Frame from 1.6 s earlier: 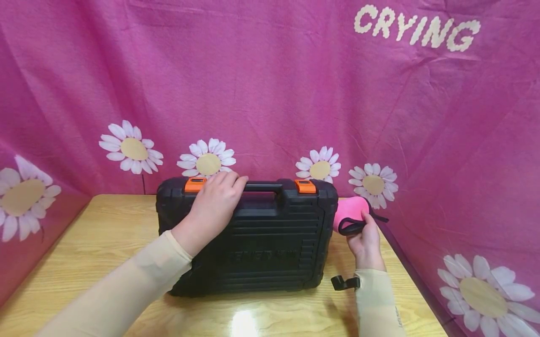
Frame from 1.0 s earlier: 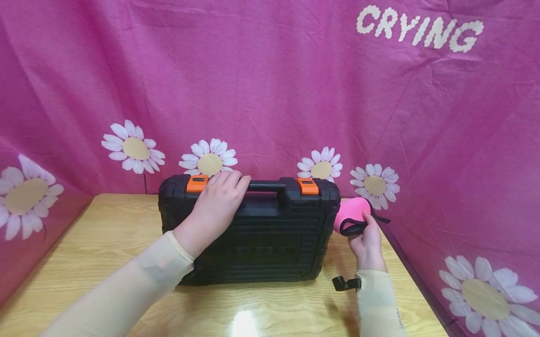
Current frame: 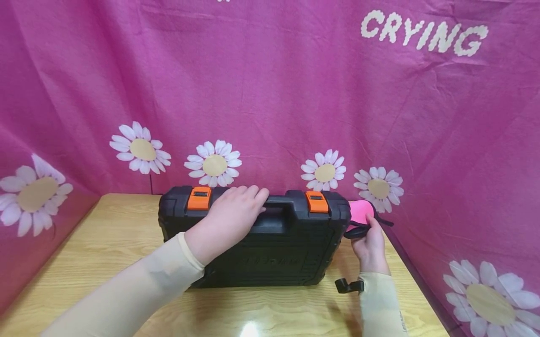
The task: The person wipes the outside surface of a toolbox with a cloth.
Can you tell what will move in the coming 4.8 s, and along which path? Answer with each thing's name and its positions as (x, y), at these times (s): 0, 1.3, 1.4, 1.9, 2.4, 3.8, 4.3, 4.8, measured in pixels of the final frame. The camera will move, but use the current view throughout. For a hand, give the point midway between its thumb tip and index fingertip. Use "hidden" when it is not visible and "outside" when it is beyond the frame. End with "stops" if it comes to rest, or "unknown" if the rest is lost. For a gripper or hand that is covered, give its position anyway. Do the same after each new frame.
black toolbox with orange latches: (254, 237) (254, 243) (255, 245) (254, 251) (254, 259) (248, 268) (248, 270) hidden
pink cloth with black trim: (359, 216) (360, 212) (357, 212) (347, 213) (345, 217) hidden (347, 218) (346, 218)
left hand: (267, 207) (271, 224) (271, 226) (273, 240) (271, 262) (262, 313) (264, 321) unknown

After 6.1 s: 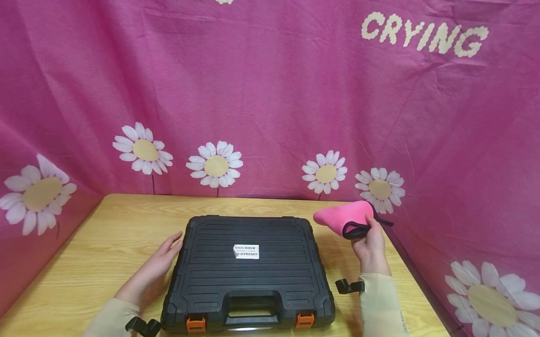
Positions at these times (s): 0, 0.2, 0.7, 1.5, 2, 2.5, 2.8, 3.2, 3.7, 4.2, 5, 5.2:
pink cloth with black trim: (346, 219) (346, 219) (346, 219) (328, 215) (284, 207) (237, 222) (233, 222) (229, 224) (230, 232) (232, 257) (231, 289) (231, 292)
right hand: (365, 209) (365, 209) (365, 209) (343, 198) (290, 197) (241, 213) (227, 223) (221, 234) (223, 249) (219, 274) (215, 324) (217, 328)

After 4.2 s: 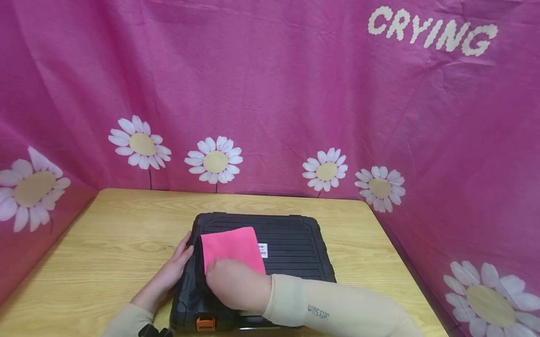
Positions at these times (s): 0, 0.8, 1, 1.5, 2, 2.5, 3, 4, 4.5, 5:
pink cloth with black trim: (232, 256) (231, 288) (231, 291) (231, 284) (230, 272) (233, 257) (235, 246) (244, 223) (248, 217) (248, 217)
right hand: (219, 274) (215, 323) (217, 327) (222, 316) (227, 292) (231, 277) (232, 263) (244, 229) (248, 219) (247, 222)

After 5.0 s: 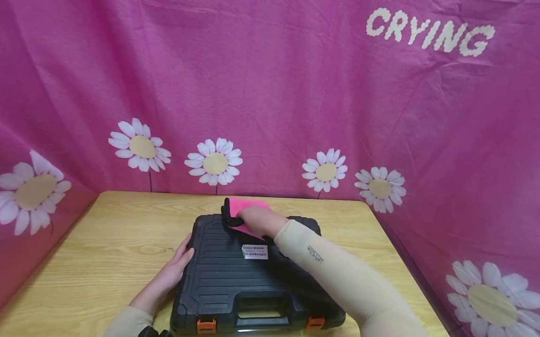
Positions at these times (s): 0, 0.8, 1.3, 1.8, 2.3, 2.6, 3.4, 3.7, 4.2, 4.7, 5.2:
pink cloth with black trim: (248, 218) (248, 233) (250, 253) (252, 269) (254, 278) (255, 280) (255, 262) (259, 247) (265, 229) (271, 220) (273, 216)
right hand: (247, 223) (245, 246) (244, 268) (246, 285) (250, 299) (249, 303) (253, 279) (258, 262) (264, 239) (269, 226) (270, 224)

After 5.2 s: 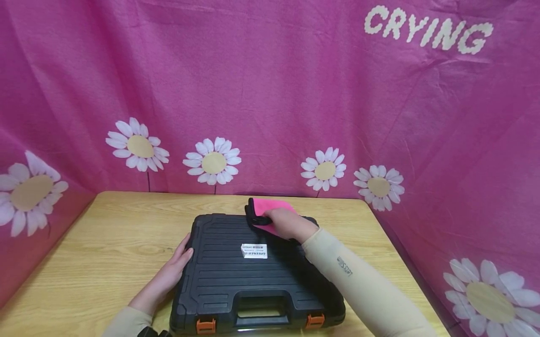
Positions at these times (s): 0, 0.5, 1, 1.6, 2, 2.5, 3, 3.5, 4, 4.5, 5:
pink cloth with black trim: (273, 216) (275, 222) (281, 239) (290, 267) (294, 281) (296, 287) (292, 272) (292, 249) (293, 232) (297, 222) (297, 216)
right hand: (270, 224) (268, 230) (273, 250) (282, 289) (276, 310) (280, 314) (282, 290) (288, 260) (291, 238) (294, 223) (297, 218)

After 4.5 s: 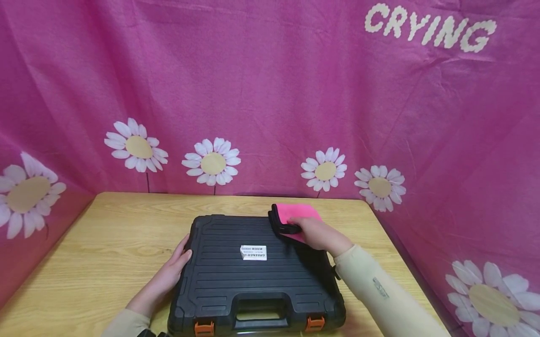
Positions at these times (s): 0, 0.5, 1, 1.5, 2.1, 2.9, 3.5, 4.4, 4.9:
pink cloth with black trim: (297, 223) (297, 217) (297, 217) (302, 223) (310, 243) (316, 271) (320, 286) stops
right hand: (294, 225) (297, 219) (299, 218) (300, 226) (305, 253) (302, 288) (307, 310) (308, 312) (305, 294)

